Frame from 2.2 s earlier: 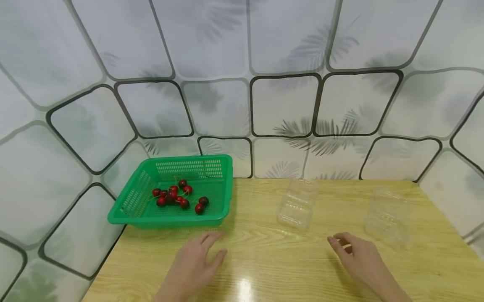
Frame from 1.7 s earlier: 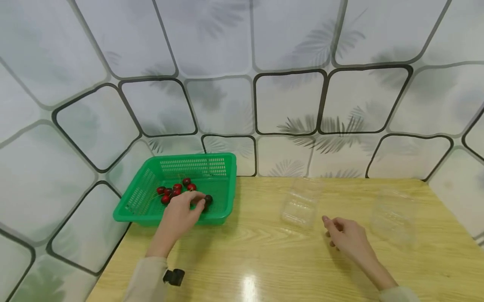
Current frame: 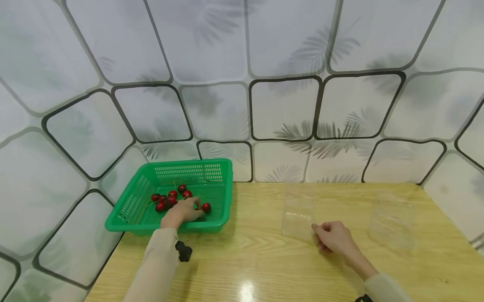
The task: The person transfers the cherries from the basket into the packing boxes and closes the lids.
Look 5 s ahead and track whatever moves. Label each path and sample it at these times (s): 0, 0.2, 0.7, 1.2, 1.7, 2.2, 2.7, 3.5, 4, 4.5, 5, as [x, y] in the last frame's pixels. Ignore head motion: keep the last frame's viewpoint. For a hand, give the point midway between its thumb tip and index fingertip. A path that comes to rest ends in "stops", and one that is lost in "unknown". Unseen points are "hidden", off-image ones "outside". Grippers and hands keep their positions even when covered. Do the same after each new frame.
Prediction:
clear plastic clamshell box: [298, 214] [298, 215] [300, 217] [303, 221] [304, 224] [304, 225] [304, 226] [296, 227] stops
pair of red cherries with a dark patch: [203, 210] [203, 213] [198, 208] [198, 205] [199, 204] [207, 203] [215, 203] [256, 222] [277, 237] [287, 239] [284, 241]
left hand: [203, 211] [202, 211] [197, 203] [197, 195] [198, 196] [200, 193] [207, 193] [248, 214] [270, 227] [280, 231] [278, 231]
right hand: [313, 232] [314, 234] [317, 237] [318, 242] [319, 244] [319, 246] [317, 251] [312, 252] stops

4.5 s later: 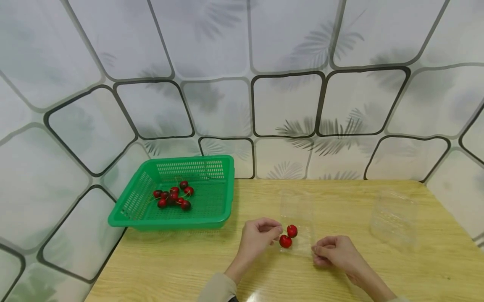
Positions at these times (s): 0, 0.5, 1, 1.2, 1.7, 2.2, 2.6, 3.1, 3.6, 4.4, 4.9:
pair of red cherries with a dark patch: [289, 236] [286, 238] [291, 240] [292, 239] [300, 241] stops
left hand: [282, 227] [279, 228] [277, 230] [280, 229] [287, 230] [289, 233] [288, 235] [288, 233] [280, 239] [243, 216] [223, 199]

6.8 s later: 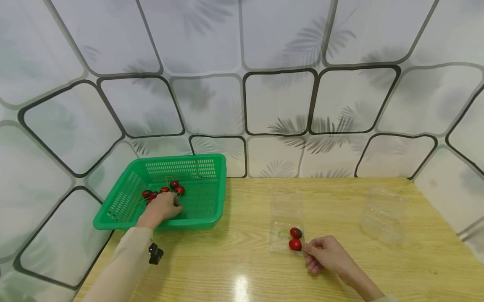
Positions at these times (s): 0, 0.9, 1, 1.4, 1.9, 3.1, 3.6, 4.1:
pair of red cherries: hidden hidden hidden hidden [184, 203] [191, 212] [188, 211] [181, 205]
left hand: [179, 207] [180, 201] [179, 199] [181, 191] [178, 188] [181, 199] [177, 195] [174, 201]

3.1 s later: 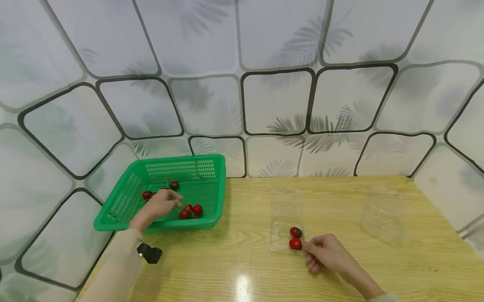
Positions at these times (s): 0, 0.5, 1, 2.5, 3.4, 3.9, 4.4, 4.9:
pair of red cherries: [191, 212] [188, 211] [181, 206] [182, 205] [184, 207] [180, 215] [180, 211] [182, 204]
left hand: [181, 199] [177, 195] [174, 202] [176, 191] [174, 190] [174, 203] [180, 196] [176, 196]

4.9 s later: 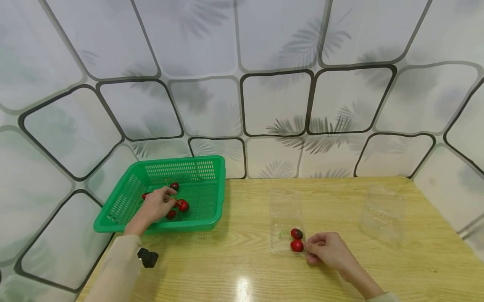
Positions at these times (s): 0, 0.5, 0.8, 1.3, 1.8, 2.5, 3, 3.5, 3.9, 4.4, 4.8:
left hand: [176, 197] [178, 204] [179, 206] [179, 202] [177, 191] [180, 203] [172, 200] [169, 204] [172, 212] [175, 208] [176, 201]

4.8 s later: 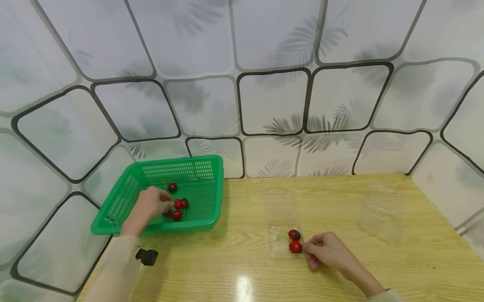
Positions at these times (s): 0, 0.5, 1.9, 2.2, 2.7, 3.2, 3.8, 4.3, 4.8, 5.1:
pair of red cherries: [178, 210] [176, 205] [202, 209] [215, 214] [234, 223] [255, 233] [274, 234] [275, 238] [278, 236] [281, 236]
left hand: [174, 202] [174, 194] [198, 198] [209, 203] [230, 214] [249, 225] [266, 226] [267, 229] [266, 228] [271, 227]

